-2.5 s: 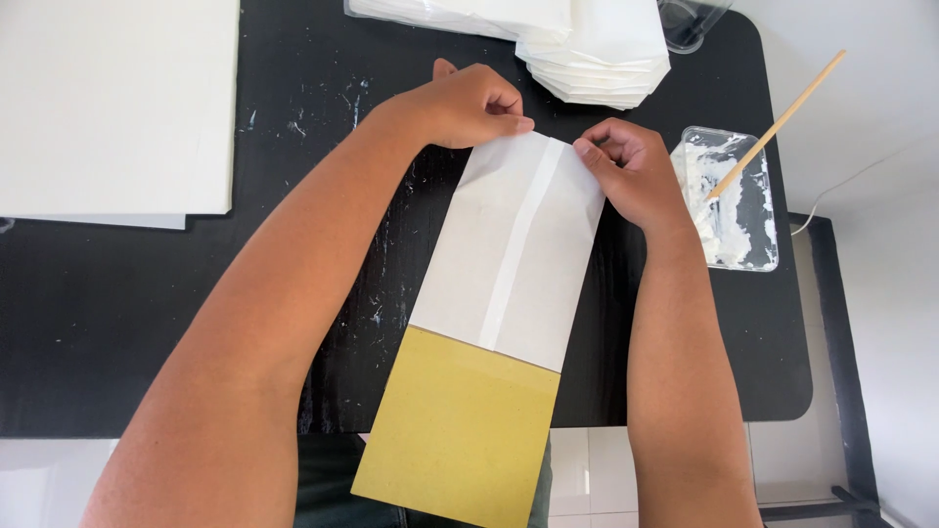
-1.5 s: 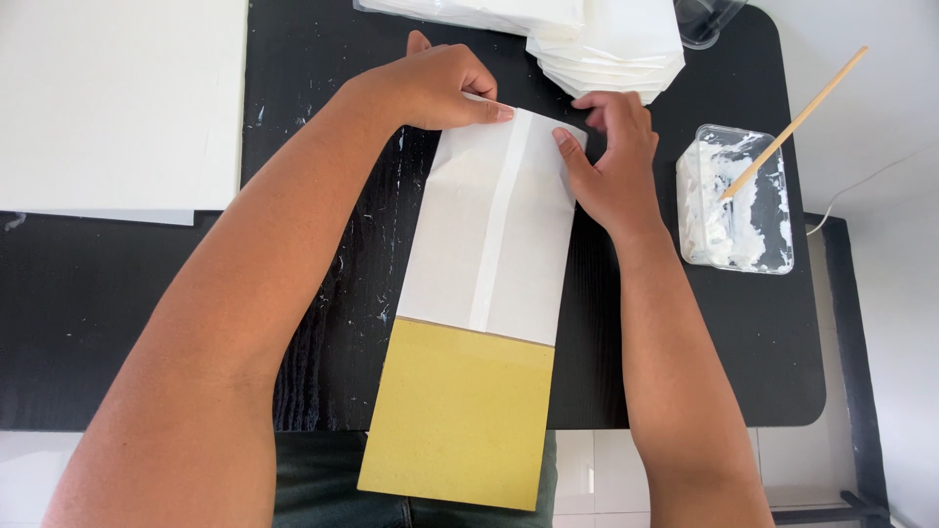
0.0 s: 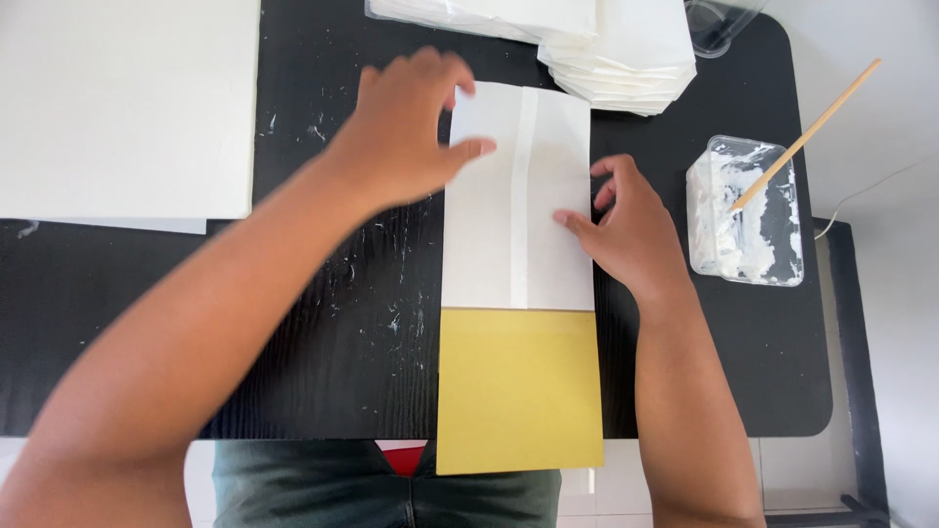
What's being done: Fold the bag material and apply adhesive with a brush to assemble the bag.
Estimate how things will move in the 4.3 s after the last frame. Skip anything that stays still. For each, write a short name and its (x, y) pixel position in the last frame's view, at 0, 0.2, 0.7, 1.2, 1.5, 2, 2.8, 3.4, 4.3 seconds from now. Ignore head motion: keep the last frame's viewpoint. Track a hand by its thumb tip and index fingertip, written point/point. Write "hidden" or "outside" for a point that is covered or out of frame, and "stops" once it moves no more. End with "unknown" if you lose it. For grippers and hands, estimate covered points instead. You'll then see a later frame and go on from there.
left hand: (491, 147)/(471, 103) (472, 183)/(459, 143) (474, 172)/(464, 142) (472, 166)/(468, 134) (470, 157)/(476, 136) (486, 165)/(504, 150) (509, 207)/(530, 171) (494, 192)/(491, 190) (490, 146)/(504, 177)
right hand: (560, 214)/(590, 182) (563, 177)/(579, 150) (549, 164)/(570, 148) (550, 156)/(573, 146) (553, 159)/(573, 149) (556, 168)/(556, 152) (548, 199)/(541, 151) (550, 201)/(537, 157) (561, 194)/(537, 153)

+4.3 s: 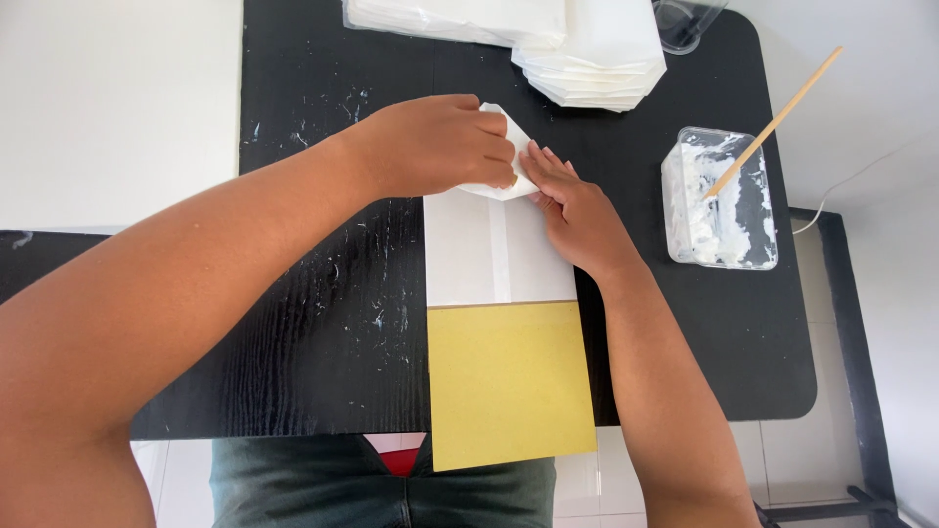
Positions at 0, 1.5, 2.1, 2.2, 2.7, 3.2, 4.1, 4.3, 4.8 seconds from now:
left hand: (472, 149)/(487, 179) (491, 195)/(484, 156) (501, 250)/(505, 195) (504, 255)/(506, 199) (503, 272)/(506, 223) (482, 234)/(468, 256) (510, 190)/(518, 146) (523, 167)/(517, 121) (505, 236)/(522, 195)
right hand: (543, 194)/(519, 155) (547, 188)/(526, 155) (529, 190)/(530, 150) (527, 192)/(528, 151) (517, 199)/(526, 151) (500, 211)/(524, 154) (483, 223)/(523, 152) (479, 228)/(523, 150) (532, 181)/(520, 150)

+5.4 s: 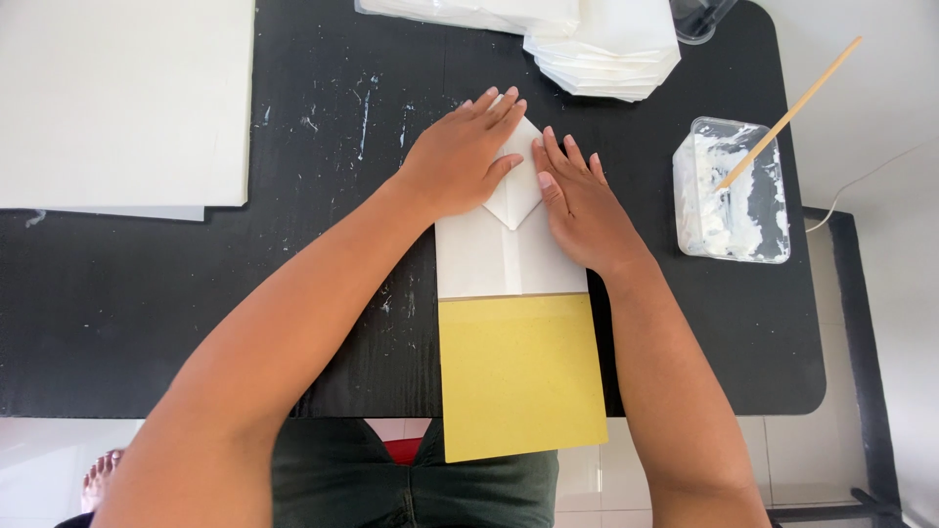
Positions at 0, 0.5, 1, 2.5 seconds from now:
left hand: (523, 156)/(524, 107) (516, 235)/(529, 190) (529, 154)/(530, 108) (503, 275)/(514, 229)

